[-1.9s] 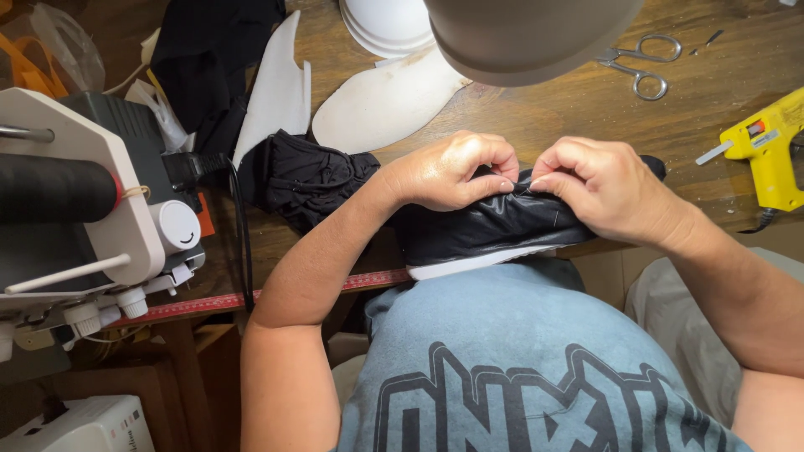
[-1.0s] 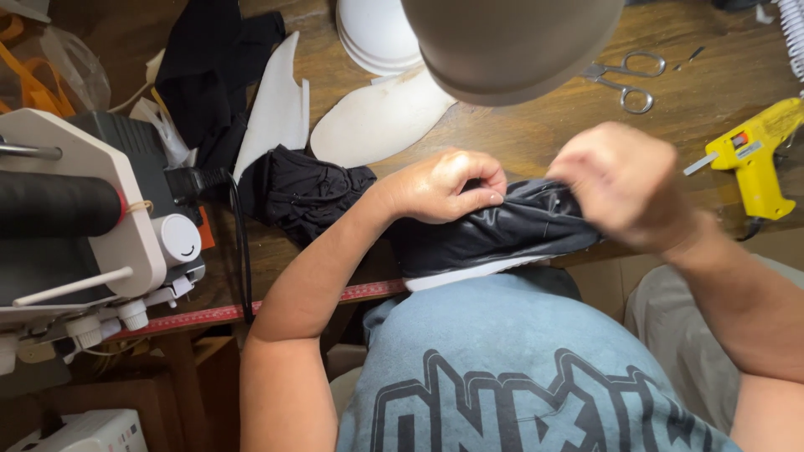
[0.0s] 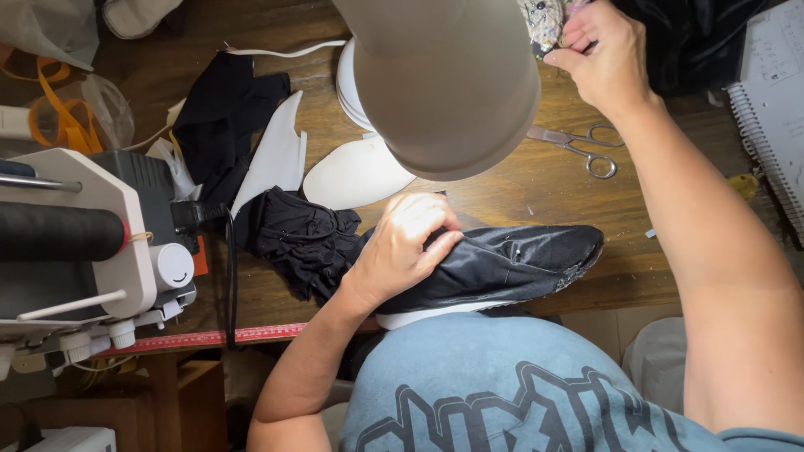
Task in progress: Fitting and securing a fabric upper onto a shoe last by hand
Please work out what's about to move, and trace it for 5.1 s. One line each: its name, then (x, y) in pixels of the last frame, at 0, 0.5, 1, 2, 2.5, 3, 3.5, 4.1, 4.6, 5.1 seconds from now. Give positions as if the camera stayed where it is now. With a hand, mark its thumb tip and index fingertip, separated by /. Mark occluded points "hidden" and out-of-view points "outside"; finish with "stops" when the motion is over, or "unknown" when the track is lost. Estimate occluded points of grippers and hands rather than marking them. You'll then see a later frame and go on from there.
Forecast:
shoe last covered in black satin fabric: (480, 269) (486, 267) (472, 273) (453, 290) (474, 291) (480, 291) (479, 291) (472, 288) stops
left hand: (459, 234)/(451, 233) (436, 251)/(424, 250) (415, 259)/(406, 254) (414, 262)/(417, 250) (475, 270)/(451, 266) (477, 279)/(461, 272) (480, 272)/(472, 258) (475, 260)/(469, 261) (473, 257)/(468, 258) (467, 260)/(471, 256)

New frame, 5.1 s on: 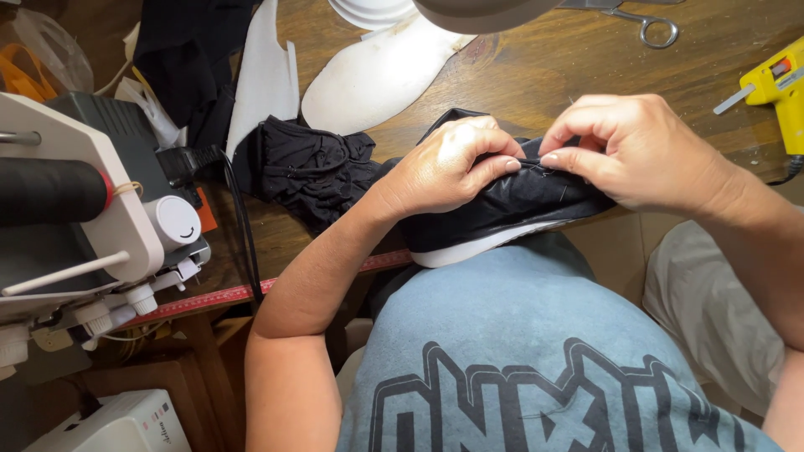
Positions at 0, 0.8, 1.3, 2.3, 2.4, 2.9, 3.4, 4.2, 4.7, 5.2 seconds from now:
shoe last covered in black satin fabric: (521, 195) (539, 206) (544, 205) (541, 197) (538, 197) (541, 199) (515, 131) (518, 127) (559, 145) (566, 137)
left hand: (517, 164)/(520, 160) (537, 210)/(534, 200) (538, 217)/(534, 206) (529, 242)/(532, 209) (514, 252)/(522, 207) (477, 238)/(479, 237) (427, 121)/(386, 90) (489, 271)/(422, 171) (451, 224)/(434, 154) (544, 212)/(557, 215)
right hand: (549, 161)/(550, 157) (575, 197)/(575, 198) (579, 204)/(583, 205) (596, 238)/(583, 196) (611, 237)/(612, 189) (588, 246)/(635, 164) (570, 251)/(585, 197) (599, 93)/(575, 18) (643, 187)/(637, 138) (625, 54)/outside

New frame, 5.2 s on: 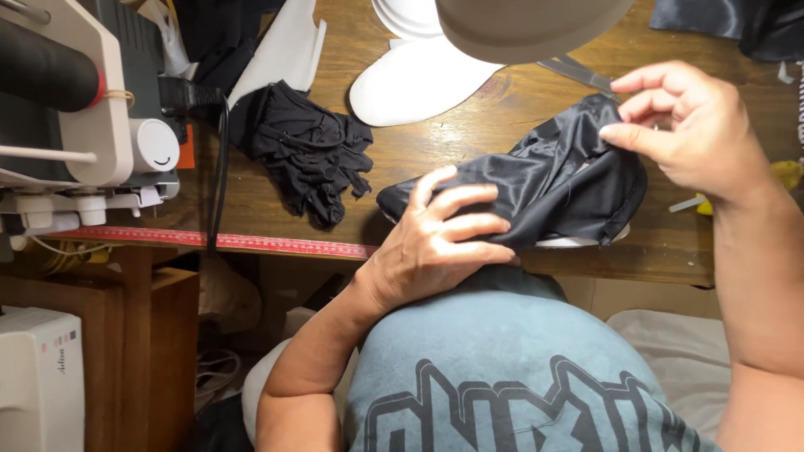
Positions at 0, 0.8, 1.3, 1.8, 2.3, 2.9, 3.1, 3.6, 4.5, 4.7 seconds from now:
shoe last covered in black satin fabric: (540, 188) (534, 189) (542, 200) (538, 199) (539, 201) (541, 200) (532, 200) (519, 202) (511, 193) (504, 195)
left hand: (502, 246)/(512, 252) (485, 216)/(508, 190) (495, 216)/(493, 199) (518, 231)/(486, 198) (516, 229)/(502, 229) (493, 237)/(468, 232) (481, 246)/(457, 236) (455, 250)/(434, 240) (429, 244)/(428, 243) (416, 246)/(414, 242)
right hand: (609, 135)/(622, 88) (580, 220)/(586, 201) (619, 134)/(633, 116) (613, 183)/(595, 151) (597, 182)/(600, 171) (608, 182)/(600, 170) (621, 196)/(613, 191) (610, 208)/(605, 198) (469, 260)/(475, 236) (473, 244)/(474, 242)

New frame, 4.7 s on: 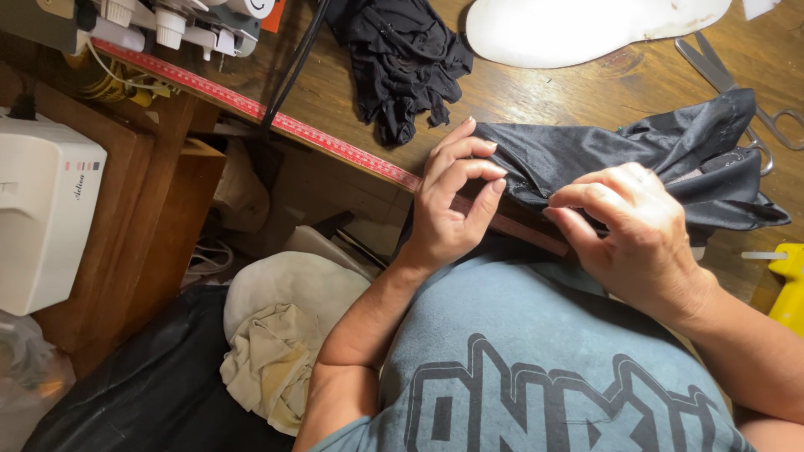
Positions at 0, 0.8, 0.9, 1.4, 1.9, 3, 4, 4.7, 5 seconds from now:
left hand: (499, 183)/(499, 179) (533, 205)/(529, 189) (535, 203)/(531, 191) (530, 201)/(519, 187) (522, 199)/(519, 189) (519, 199)/(508, 178) (548, 201)/(539, 173) (548, 194)/(555, 188) (546, 194)/(545, 192)
right hand: (556, 205)/(559, 203) (572, 184)/(561, 194) (572, 185)/(560, 194) (561, 202)/(561, 193) (553, 204)/(558, 190) (541, 193)/(557, 195) (550, 188)/(563, 184) (696, 181)/(675, 160) (688, 207)/(669, 180)

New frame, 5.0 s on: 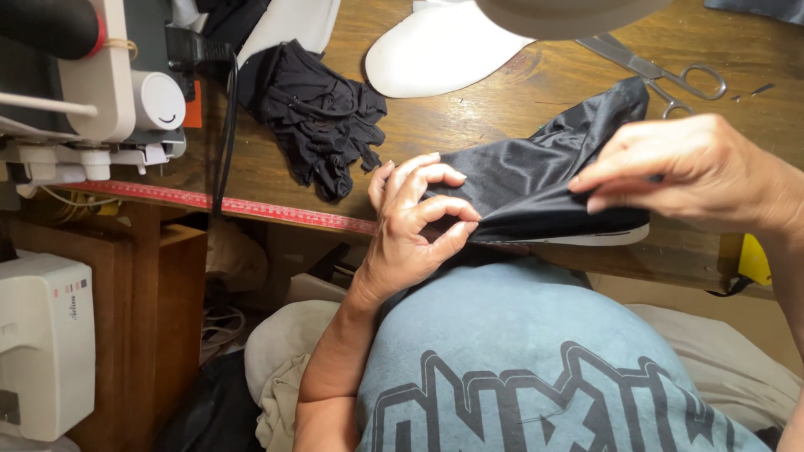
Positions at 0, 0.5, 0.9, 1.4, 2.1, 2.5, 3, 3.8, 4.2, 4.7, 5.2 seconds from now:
shoe last covered in black satin fabric: (534, 186) (539, 180) (533, 184) (543, 184) (560, 184) (564, 186) (569, 189) (572, 186) (576, 182) (559, 156) (548, 156)
left hand: (473, 222)/(471, 220) (475, 218)/(472, 215) (470, 221)/(491, 212) (469, 228)/(522, 193) (523, 204)/(528, 195) (525, 202)/(551, 185) (523, 209)/(557, 185) (563, 206)/(543, 192) (575, 194)/(541, 190) (538, 247)/(537, 214) (553, 227)/(537, 215)
right hand: (598, 206)/(574, 184) (610, 198)/(603, 192) (585, 167)/(626, 179) (573, 166)/(592, 165) (645, 166)/(642, 148) (656, 118)/(648, 95) (591, 74)/(599, 66) (622, 55)/(623, 48) (626, 183)/(674, 160) (591, 212)/(681, 76) (654, 229)/(712, 173)

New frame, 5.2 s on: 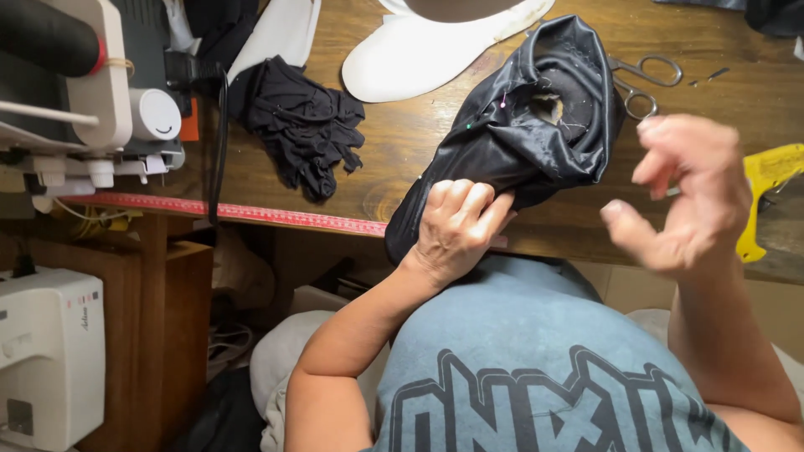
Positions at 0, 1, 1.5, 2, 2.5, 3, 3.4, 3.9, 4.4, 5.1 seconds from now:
shoe last covered in black satin fabric: (509, 141) (489, 170) (491, 170) (493, 170) (456, 203) (464, 198) (459, 195) (463, 198) (465, 197) (460, 184)
left hand: (517, 207)/(505, 198) (576, 131)/(586, 107) unknown

